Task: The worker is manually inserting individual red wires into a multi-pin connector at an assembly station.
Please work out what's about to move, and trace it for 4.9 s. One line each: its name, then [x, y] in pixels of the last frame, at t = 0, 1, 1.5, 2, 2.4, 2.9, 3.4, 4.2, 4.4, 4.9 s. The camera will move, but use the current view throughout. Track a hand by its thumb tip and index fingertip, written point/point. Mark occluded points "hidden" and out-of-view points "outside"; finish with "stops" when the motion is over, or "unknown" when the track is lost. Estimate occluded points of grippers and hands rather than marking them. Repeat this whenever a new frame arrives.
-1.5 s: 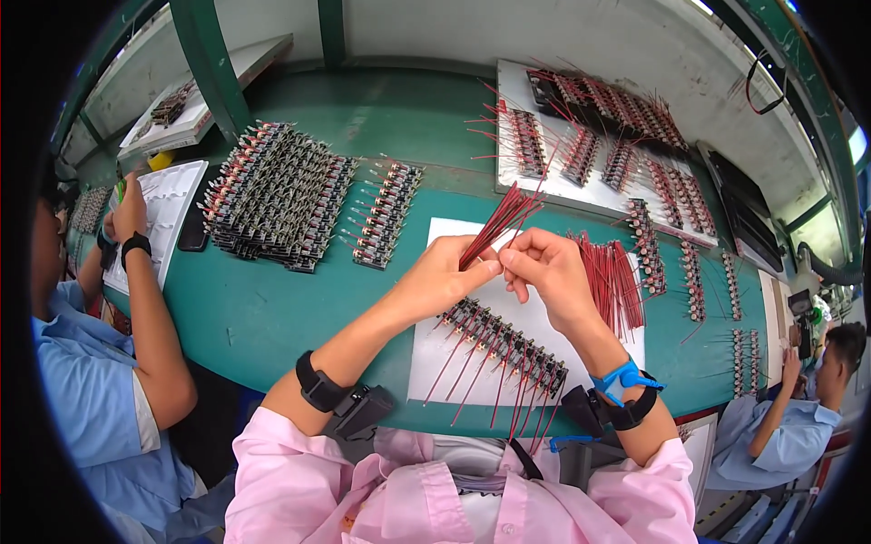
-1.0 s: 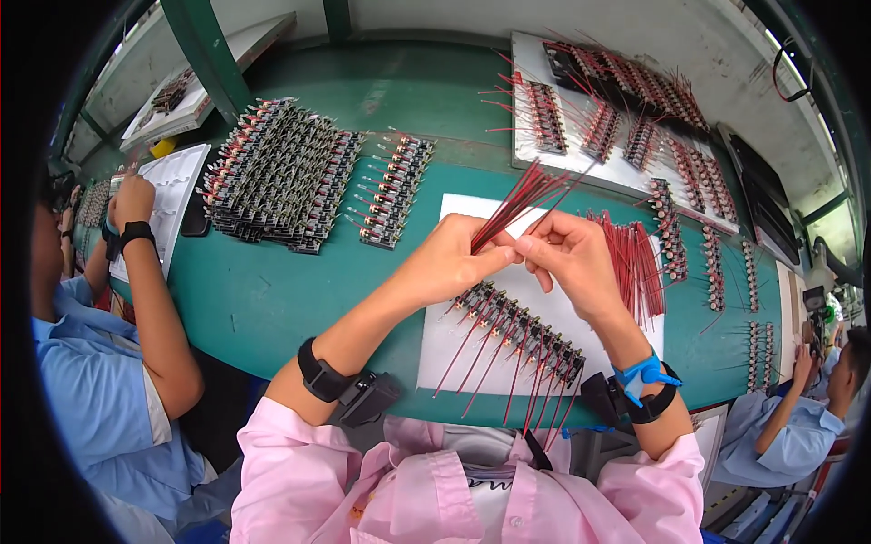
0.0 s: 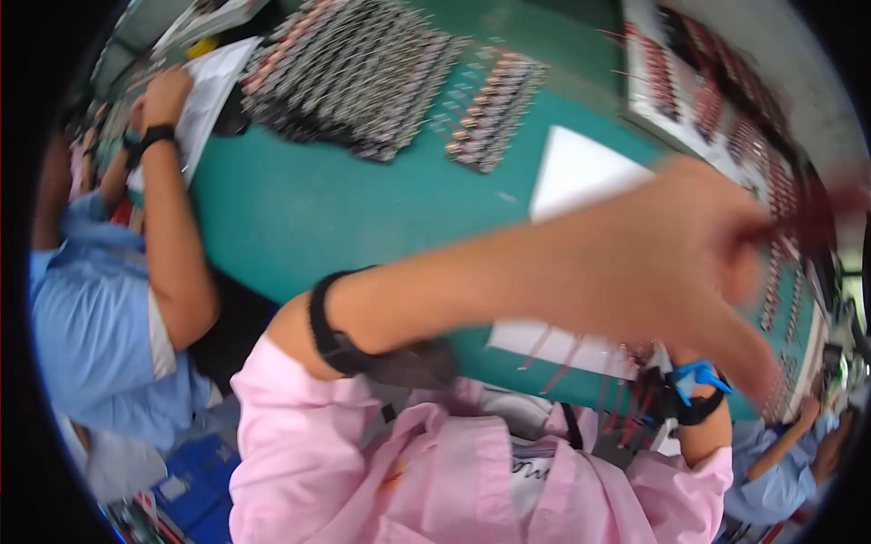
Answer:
bundle of red wires: [796, 220] [611, 184] [560, 180] [564, 197] [568, 198] [573, 198] [575, 199] [572, 199] [570, 200] [566, 335]
single red wire: [686, 186] [651, 184] [641, 178] [638, 181] [639, 182] [635, 179] [636, 178] [634, 200] [637, 189] [637, 202]

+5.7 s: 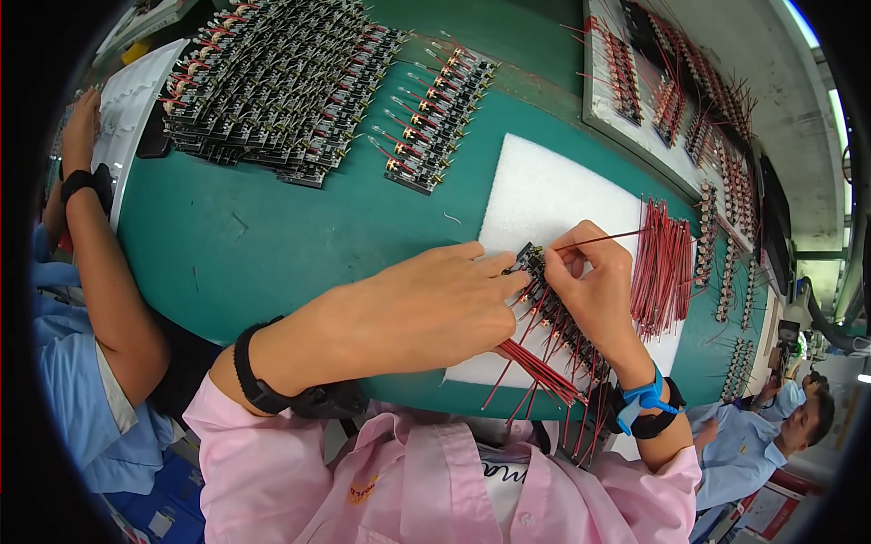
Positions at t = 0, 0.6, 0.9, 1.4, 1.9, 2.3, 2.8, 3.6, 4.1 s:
bundle of red wires: [533, 367] [535, 368] [539, 367] [536, 368] [538, 336] [542, 197] [543, 194] [553, 228] [538, 193]
single red wire: [599, 239] [606, 222] [609, 216] [608, 242] [601, 249] [538, 300] [519, 331] hidden hidden
circuit board strip with red wires: [563, 317] [563, 317] [563, 317] [563, 317] [563, 317] [563, 317] [563, 317] [565, 309] [571, 291]
left hand: [477, 339]/[471, 325] [479, 340]/[465, 331] [480, 340]/[467, 332] [479, 340]/[467, 330] [474, 319]/[462, 302] [529, 239]/[473, 227] [529, 232]/[473, 243] [512, 249]/[496, 241] [508, 226]/[491, 213]
right hand: [551, 253]/[558, 253] [555, 253]/[559, 253] [557, 253]/[560, 254] [556, 253]/[560, 249] [552, 254]/[556, 247] [550, 263]/[551, 257] [639, 299]/[637, 291] [608, 397]/[603, 363] [609, 362]/[605, 342]

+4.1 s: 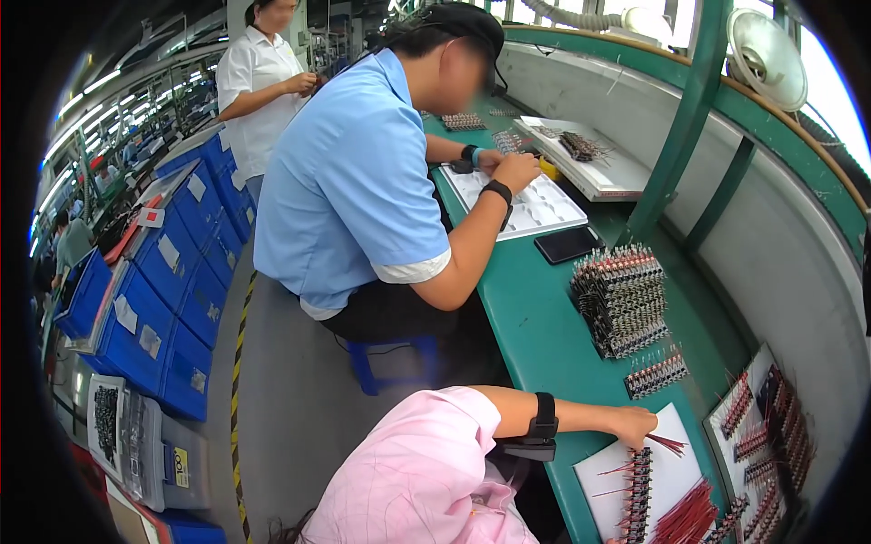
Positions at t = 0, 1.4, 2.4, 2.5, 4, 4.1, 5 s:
bundle of red wires: [660, 441] [661, 441] [674, 466] [669, 466] [667, 425] [665, 424] [662, 403]
circuit board strip with red wires: [637, 496] [641, 507] [659, 525] [659, 525] hidden hidden hidden
left hand: [635, 447]/[633, 437] [639, 458]/[626, 454] [652, 484]/[639, 483] [650, 482]/[637, 481] [654, 451]/[646, 456] [653, 451]/[645, 456] [656, 430]/[637, 425]

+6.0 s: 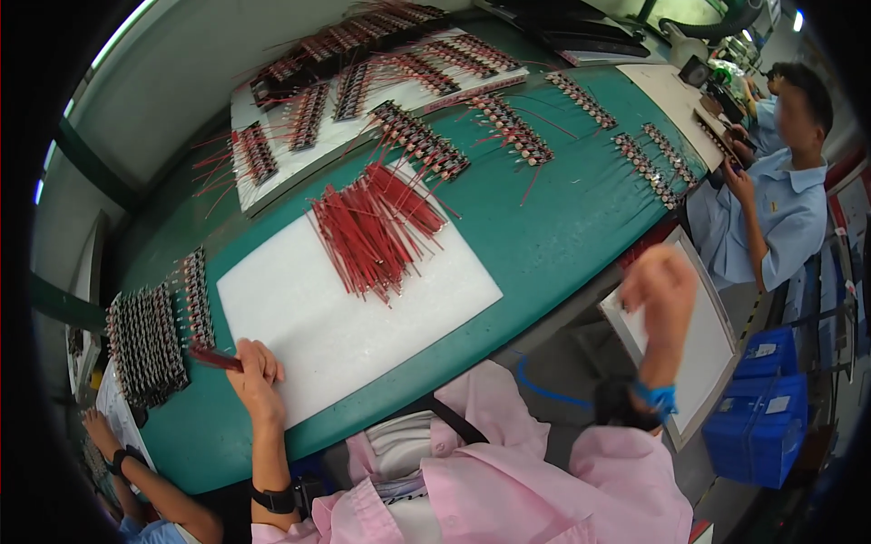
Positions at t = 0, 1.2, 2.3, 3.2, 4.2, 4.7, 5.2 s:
bundle of red wires: [220, 360] [226, 375] [192, 335] [220, 261] [189, 240] [221, 310] [261, 301]
circuit board strip with red wires: [670, 154] [684, 161] [363, 230] [295, 320] [280, 332] stops
single red wire: hidden hidden hidden [379, 368] [378, 368] [315, 341] [296, 358]
left hand: [244, 337]/[257, 369] [247, 348]/[259, 379] [212, 347]/[235, 356] [244, 291]/[245, 298] [205, 271]/[207, 272] [226, 345]/[231, 337] [284, 355]/[293, 344]
right hand: [649, 261]/[640, 269] [712, 192]/[710, 195] [461, 256]/[457, 277] [357, 395]/[346, 385] [386, 393]/[379, 364] [343, 369]/[333, 359] [316, 347]/[315, 341]

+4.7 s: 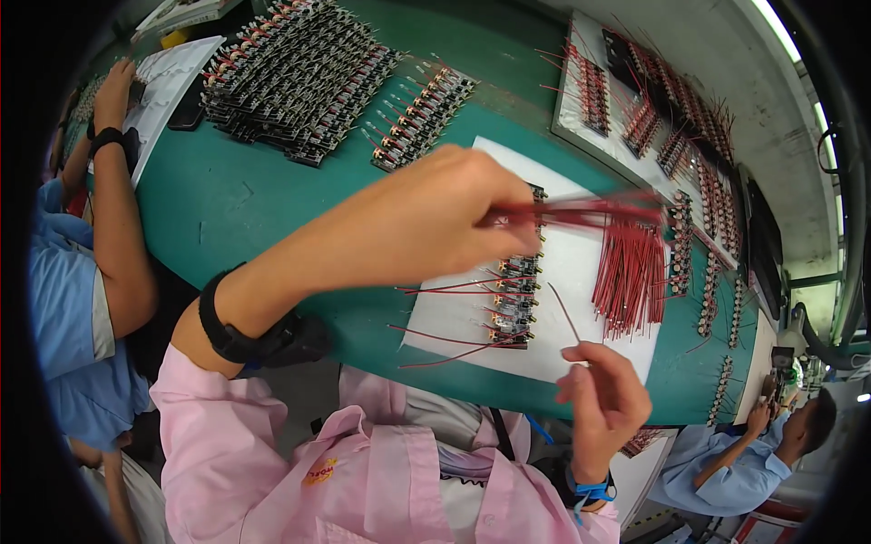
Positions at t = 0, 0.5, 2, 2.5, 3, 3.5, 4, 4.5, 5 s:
bundle of red wires: [565, 214] [606, 262] [586, 254] [575, 276] [576, 281] [569, 290] [563, 296] [586, 262] [598, 267]
single red wire: [568, 320] [550, 321] [595, 305] [582, 301] [583, 300] [580, 306] [583, 307] [586, 308] [578, 320]
left hand: [525, 244]/[517, 233] [579, 326]/[579, 318] [521, 259]/[541, 246] [520, 271]/[539, 261] [515, 273]/[535, 262] [511, 277]/[530, 267] [499, 279]/[528, 270] [520, 242]/[549, 229] [534, 243]/[550, 234]
right hand: [575, 368]/[576, 352] [574, 330]/[568, 320] [554, 318]/[557, 317] [548, 312]/[555, 319] [548, 310]/[554, 319] [540, 323]/[546, 311] [532, 324]/[544, 311] [551, 317]/[554, 316] [553, 318]/[555, 314]

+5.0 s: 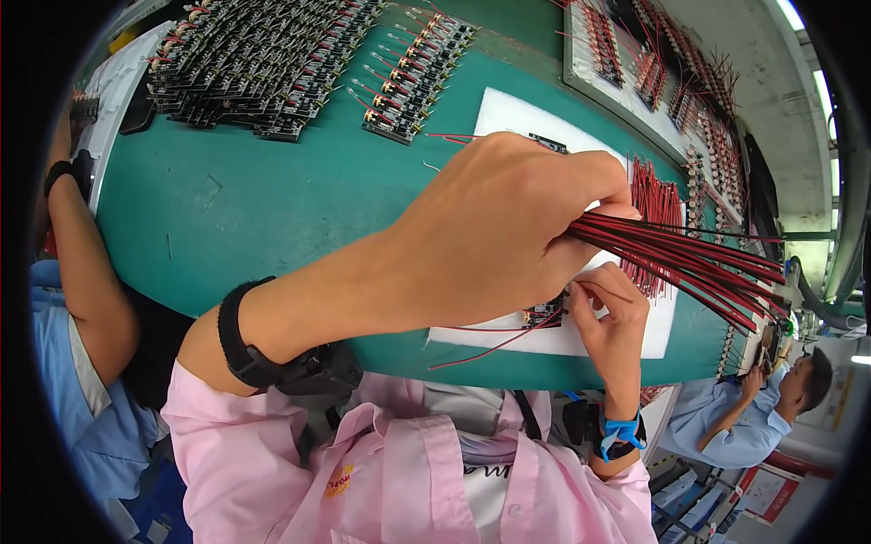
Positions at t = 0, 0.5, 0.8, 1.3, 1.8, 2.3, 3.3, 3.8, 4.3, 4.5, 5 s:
bundle of red wires: [660, 250] [663, 256] [666, 259] [665, 264] [668, 266] [659, 268] [662, 276] [663, 280] [664, 271] [640, 230] [584, 46]
single red wire: [607, 291] [609, 293] [612, 290] [617, 287] [617, 291] [605, 279] [590, 275] [605, 284] [561, 289] [531, 285] [494, 274]
left hand: [586, 220]/[604, 209] [582, 231]/[601, 217] [581, 227]/[600, 220] [577, 229]/[600, 223] [572, 233]/[597, 224] [591, 232]/[599, 224] unknown
right hand: [580, 289]/[582, 285] [581, 290]/[584, 288] [580, 295]/[585, 291] [584, 293]/[587, 286] [585, 294]/[588, 286] [585, 291]/[586, 286] [578, 288]/[581, 292] [579, 292]/[582, 295] [576, 295]/[577, 290] [576, 296]/[575, 288] [589, 306]/[586, 290]

